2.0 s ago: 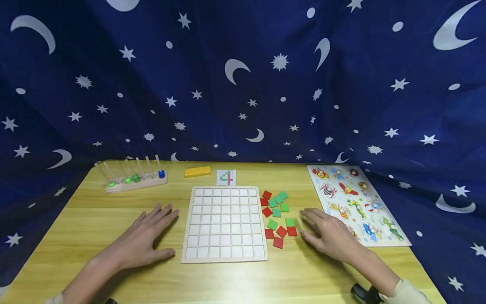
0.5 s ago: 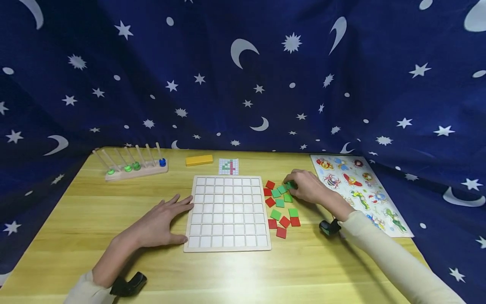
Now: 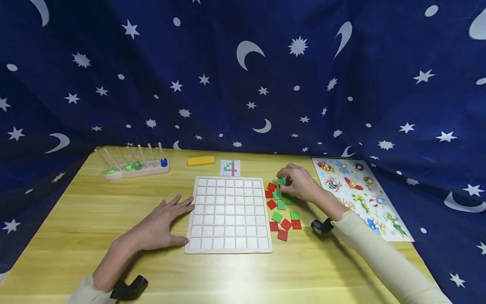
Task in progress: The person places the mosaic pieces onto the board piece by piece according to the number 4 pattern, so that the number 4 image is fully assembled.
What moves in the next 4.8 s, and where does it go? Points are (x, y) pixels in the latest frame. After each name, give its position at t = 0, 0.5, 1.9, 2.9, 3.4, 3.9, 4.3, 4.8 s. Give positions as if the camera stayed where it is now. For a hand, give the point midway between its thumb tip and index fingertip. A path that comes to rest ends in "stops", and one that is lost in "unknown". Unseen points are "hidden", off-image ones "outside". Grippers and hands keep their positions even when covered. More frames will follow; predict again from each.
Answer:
teal-green square tile: (282, 181) (254, 182) (239, 183) stops
teal-green square tile: hidden hidden hidden (283, 192) (284, 190) (263, 185) (240, 187) (229, 190)
right hand: (284, 183) (257, 185) (242, 182) (287, 195) (289, 194) (265, 189) (242, 191) (231, 194)

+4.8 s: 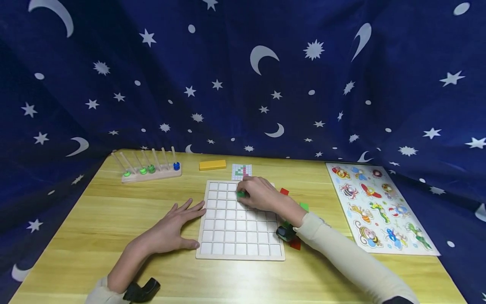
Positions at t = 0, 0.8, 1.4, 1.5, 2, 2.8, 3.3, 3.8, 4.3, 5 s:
bright green square tile: hidden hidden (303, 204) (303, 204) (304, 205) (281, 198) (251, 199) (234, 203) stops
right hand: (243, 198) (261, 192) (303, 199) (306, 203) (308, 207) (283, 200) (253, 202) (237, 206) (234, 208) (239, 211)

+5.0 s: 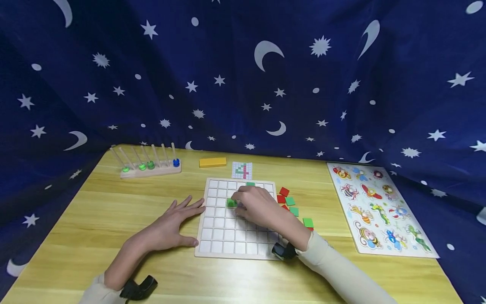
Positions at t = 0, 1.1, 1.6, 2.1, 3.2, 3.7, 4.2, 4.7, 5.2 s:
bright green square tile: (308, 223) (308, 220) (308, 213) (301, 204) (238, 208) (227, 211) (220, 210) stops
right hand: (240, 210) (310, 220) (312, 216) (307, 208) (242, 212) (230, 215) (223, 214) (223, 217) (263, 204)

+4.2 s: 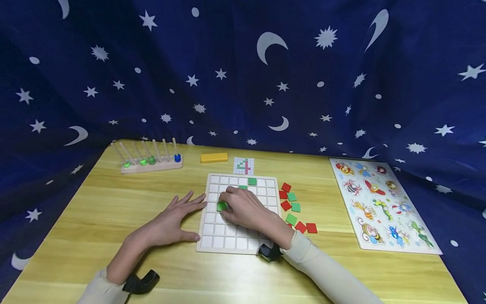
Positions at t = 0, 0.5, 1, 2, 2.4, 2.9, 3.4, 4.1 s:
teal-green square tile: (296, 207) (296, 207) (297, 207) (298, 207) (294, 203) (268, 204) (242, 207) (222, 217)
right hand: (225, 210) (225, 213) (265, 200) (301, 211) (299, 208) (272, 208) (246, 212) (225, 222)

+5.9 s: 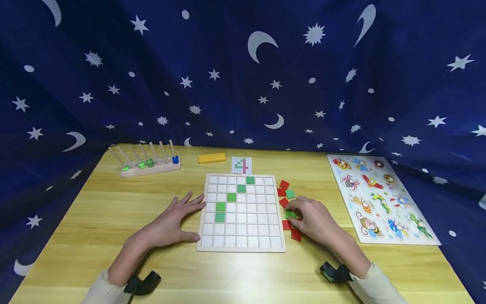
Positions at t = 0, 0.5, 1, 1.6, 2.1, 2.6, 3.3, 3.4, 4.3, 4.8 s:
bright green square tile: (290, 215) (291, 212) (292, 211) (295, 209) (275, 205) (240, 213) (231, 217) stops
right hand: (293, 217) (294, 214) (296, 214) (299, 213) (280, 208) (243, 218) (232, 222) (234, 222) (298, 198) (297, 199)

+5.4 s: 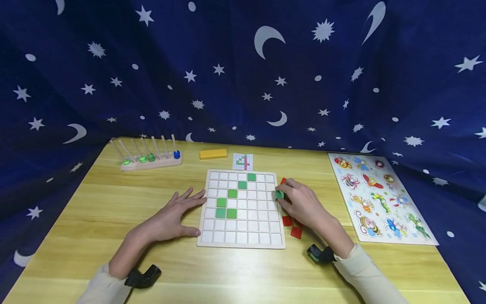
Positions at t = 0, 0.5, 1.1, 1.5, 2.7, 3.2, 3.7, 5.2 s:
teal-green square tile: (279, 195) (254, 209) (242, 214) stops
red square tile: (284, 181) (284, 181) (284, 181) (284, 181) (286, 182) (287, 181) (279, 187) (254, 187)
right hand: (283, 197) (257, 211) (245, 216) (245, 217) (293, 184) (293, 184) (284, 190) (259, 188)

